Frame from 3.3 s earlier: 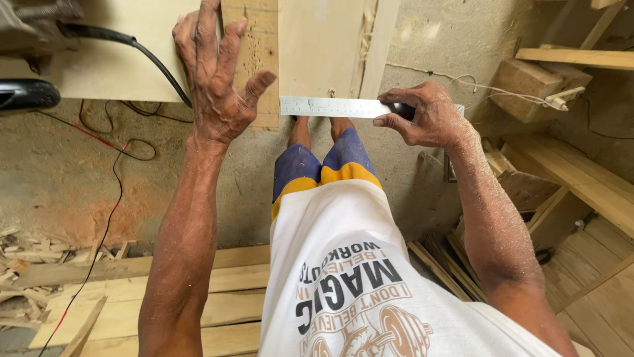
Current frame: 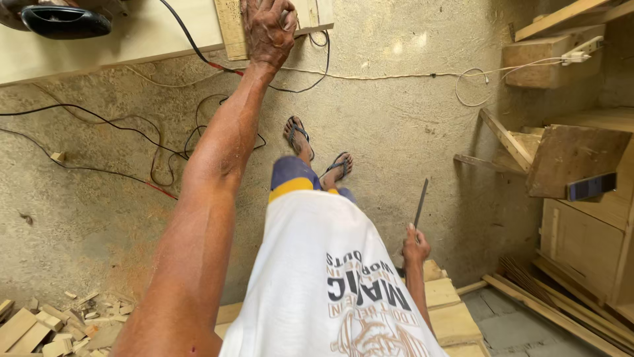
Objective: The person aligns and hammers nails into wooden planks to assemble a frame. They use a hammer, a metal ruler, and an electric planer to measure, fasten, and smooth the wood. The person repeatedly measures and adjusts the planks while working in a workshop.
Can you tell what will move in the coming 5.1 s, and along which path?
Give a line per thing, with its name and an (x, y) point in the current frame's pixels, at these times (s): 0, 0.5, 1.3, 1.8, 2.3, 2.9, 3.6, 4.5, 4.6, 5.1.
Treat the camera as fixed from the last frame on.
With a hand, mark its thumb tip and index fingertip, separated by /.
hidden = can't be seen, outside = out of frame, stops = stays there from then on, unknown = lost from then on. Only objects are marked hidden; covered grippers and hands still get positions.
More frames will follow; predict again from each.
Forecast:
metal try square ruler: (419, 210) (418, 189) (387, 46) (384, 40) (387, 42) (419, 34) (401, 98) outside outside outside
left hand: outside/(296, 1) (287, 11)/(289, 16) (315, 64)/(308, 49) (314, 51)/(310, 48) (312, 56)/(310, 50) (304, 73)/(305, 53) (333, 135)/(337, 123) (334, 187)/(333, 185) (331, 176)/(329, 174) outside
right hand: (410, 218)/(406, 224) (418, 206)/(419, 211) (394, 56)/(398, 41) (393, 50)/(394, 32) (398, 50)/(400, 37) (424, 50)/(431, 46) (401, 115)/(404, 111) outside/(379, 11) outside outside

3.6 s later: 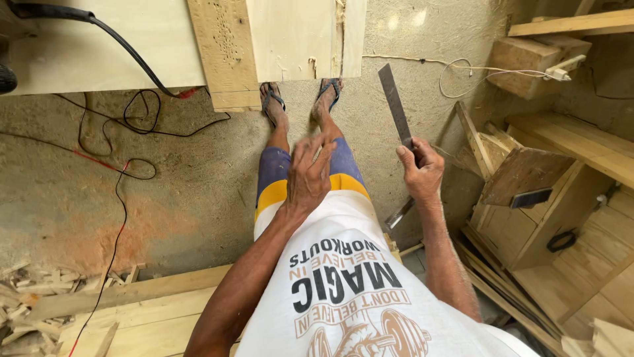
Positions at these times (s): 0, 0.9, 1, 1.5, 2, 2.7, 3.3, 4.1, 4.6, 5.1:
metal try square ruler: (402, 127) (452, 38) outside outside outside stops
gray electric router with black handles: (8, 30) (8, 30) (8, 30) (8, 30) outside outside (24, 7) (210, 193) (324, 179) (323, 151)
left hand: (324, 158)/(330, 143) (316, 198)/(313, 194) (314, 189)/(311, 184) outside outside outside outside (122, 236)/(107, 244) (289, 172)/(277, 158) (269, 117)/(254, 103)
right hand: (400, 147)/(403, 140) (428, 61)/(416, 67) outside unknown

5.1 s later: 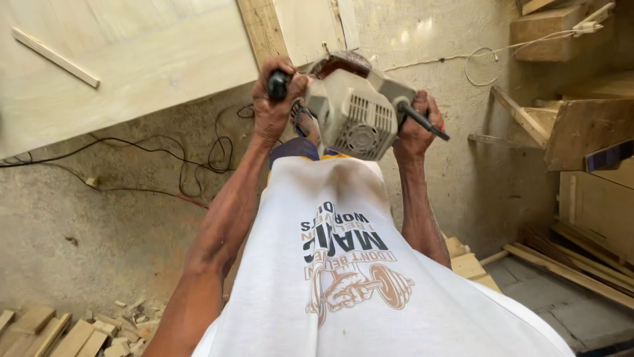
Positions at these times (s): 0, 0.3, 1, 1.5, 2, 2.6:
gray electric router with black handles: (349, 107) (333, 92) (330, 63) (328, 37) (324, 35) (325, 32)
left hand: (304, 82)/(293, 73) (286, 76)/(274, 70) (273, 52)/(269, 59) (268, 29)/(265, 39) (266, 28)/(264, 41) (270, 20)/(256, 33)
right hand: (416, 95)/(408, 104) (399, 62)/(389, 76) (383, 29)/(381, 32) outside/(376, 7) outside outside

